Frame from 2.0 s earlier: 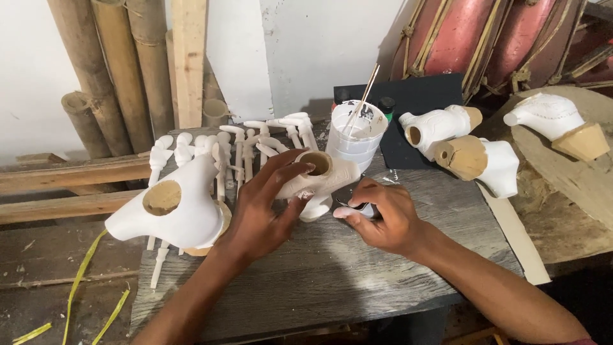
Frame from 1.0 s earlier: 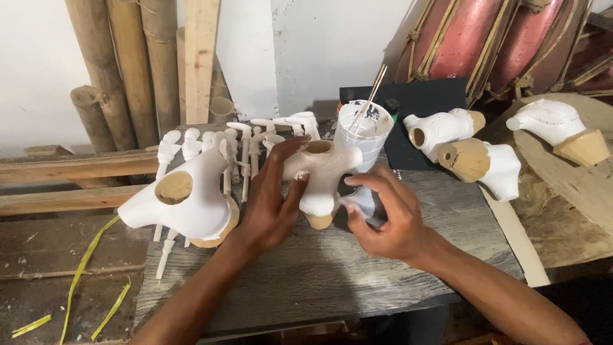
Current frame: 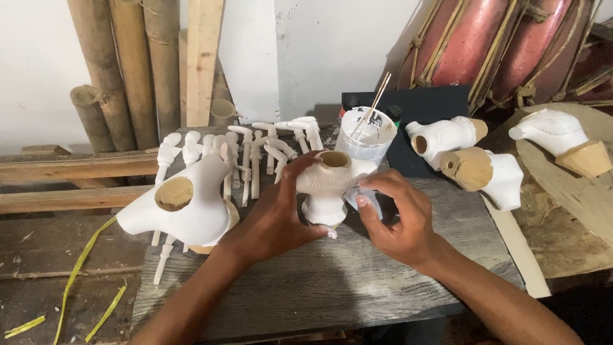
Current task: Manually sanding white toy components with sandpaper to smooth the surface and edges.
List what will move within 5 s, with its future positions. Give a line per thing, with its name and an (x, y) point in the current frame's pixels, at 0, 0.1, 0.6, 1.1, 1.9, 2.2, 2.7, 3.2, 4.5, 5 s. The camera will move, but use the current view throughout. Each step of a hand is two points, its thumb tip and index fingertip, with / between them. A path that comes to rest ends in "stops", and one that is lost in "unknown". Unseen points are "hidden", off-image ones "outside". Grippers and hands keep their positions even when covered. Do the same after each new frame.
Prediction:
small gray sandpaper piece: (364, 200) (366, 203) (341, 219) (342, 215) (346, 202) (348, 198) (340, 206) (328, 212) (322, 211) (319, 211)
right hand: (360, 194)/(359, 185) (354, 201)/(362, 186) (341, 218)/(346, 214) (344, 208)/(353, 206) (336, 202)/(350, 199) (335, 199)/(350, 199) (330, 205)/(346, 199) (337, 206)/(341, 200) (332, 208)/(336, 199) (331, 208)/(333, 199)

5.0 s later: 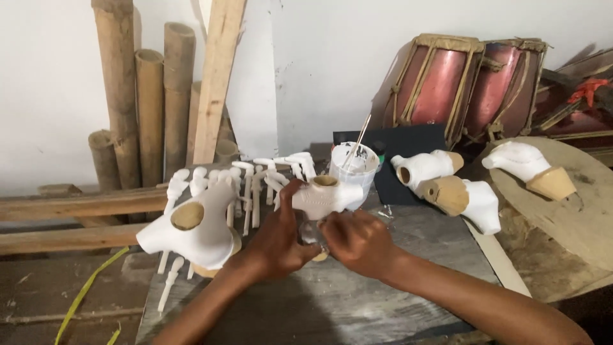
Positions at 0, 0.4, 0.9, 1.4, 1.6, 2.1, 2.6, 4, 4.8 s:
small gray sandpaper piece: (315, 232) (330, 223) (332, 227) (329, 231) (329, 227) (327, 234) (319, 236) hidden hidden
right hand: (326, 228)/(328, 221) (334, 225)/(335, 222) (339, 229)/(333, 220) (336, 232)/(332, 225) (339, 229)/(337, 222) (330, 232)/(331, 226) (328, 226)/(329, 228) (357, 225)/(328, 213) (330, 235)/(299, 211)

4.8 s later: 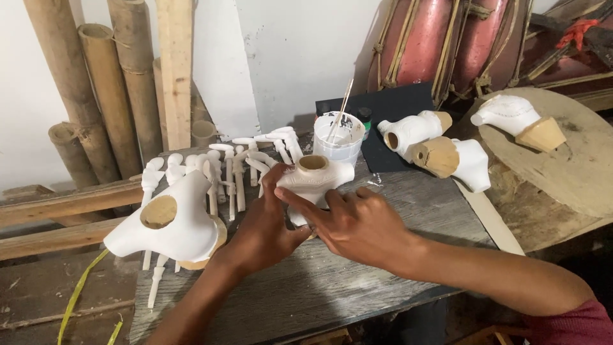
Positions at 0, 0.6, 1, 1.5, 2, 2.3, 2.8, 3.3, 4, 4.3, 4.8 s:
small gray sandpaper piece: hidden (334, 202) (337, 199) (348, 183) (346, 189) (338, 193) (321, 185) (315, 201) (315, 198) (312, 184) (307, 189)
right hand: (321, 214)/(285, 191) (334, 205)/(339, 199) (329, 206)/(344, 198) (331, 186)/(355, 188) (328, 192)/(348, 192) (322, 198)/(347, 199) (323, 185)/(338, 196) (313, 200)/(329, 192) (309, 198)/(327, 193) (308, 187)/(327, 193) (304, 192)/(325, 195)

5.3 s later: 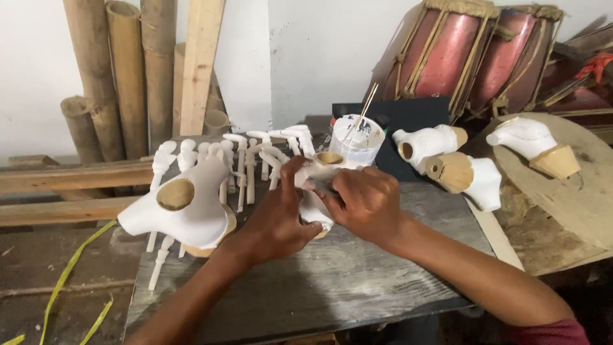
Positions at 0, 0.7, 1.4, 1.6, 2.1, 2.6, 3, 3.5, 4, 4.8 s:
small gray sandpaper piece: (323, 185) (331, 183) (341, 195) (330, 210) (325, 206) (323, 201) (323, 199) (328, 191) (321, 202) (335, 201)
right hand: (323, 185)/(339, 196) (330, 198)/(345, 194) (336, 201)/(352, 201) (336, 214)/(348, 206) (327, 205)/(340, 205) (326, 205)/(340, 201) (324, 201)/(342, 205) (329, 202)/(341, 198) (322, 208)/(334, 206) (334, 204)/(350, 200)

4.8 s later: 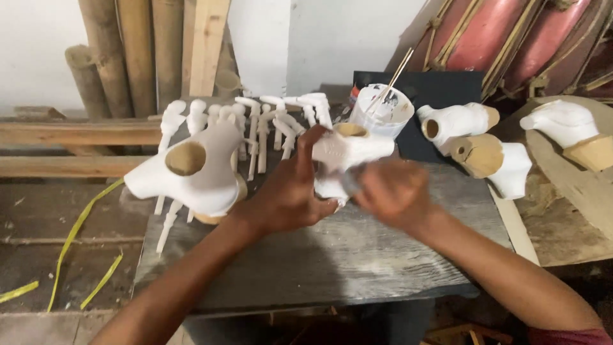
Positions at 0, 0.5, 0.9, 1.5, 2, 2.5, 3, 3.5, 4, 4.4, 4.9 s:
small gray sandpaper piece: (350, 182) (358, 172) (354, 176) (355, 168) (353, 161) (353, 159) (344, 165) (337, 172) (339, 178) (357, 158) (355, 159)
right hand: (349, 185)/(365, 182) (346, 177)/(368, 178) (342, 179)/(364, 180) (347, 174)/(364, 176) (341, 170)/(357, 171) (348, 172)/(361, 171) (339, 172)/(353, 168) (335, 175)/(352, 173) (336, 177)/(356, 177) (344, 167)/(367, 169) (345, 172)/(364, 171)

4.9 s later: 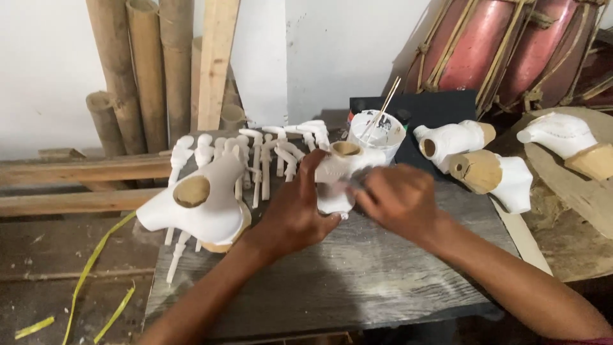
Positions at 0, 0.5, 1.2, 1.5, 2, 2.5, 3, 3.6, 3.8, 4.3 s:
white wooden puppet torso: (339, 172) (342, 173) (342, 173) (344, 174) (346, 177) (344, 172) (337, 174) (346, 177) (348, 180) (349, 183)
small gray sandpaper piece: (356, 179) (342, 197) (343, 195) (342, 195) (341, 206) (342, 194) (338, 183) (351, 185) (357, 188) (368, 194)
left hand: (336, 218)/(328, 152) (333, 217)/(327, 154) (334, 218)/(326, 154) (334, 216)/(327, 156) (332, 218)/(328, 157) (333, 216)/(328, 153) (332, 216)/(325, 156) (333, 219)/(335, 165) (332, 220)/(337, 165) (334, 220)/(339, 167)
right hand: (347, 193)/(366, 191) (344, 196)/(363, 203) (344, 195)/(366, 195) (339, 194)/(360, 192) (342, 207)/(363, 206) (343, 199)/(359, 196) (334, 188)/(355, 191) (332, 183)/(365, 189) (339, 189)/(371, 196) (344, 193)/(376, 200)

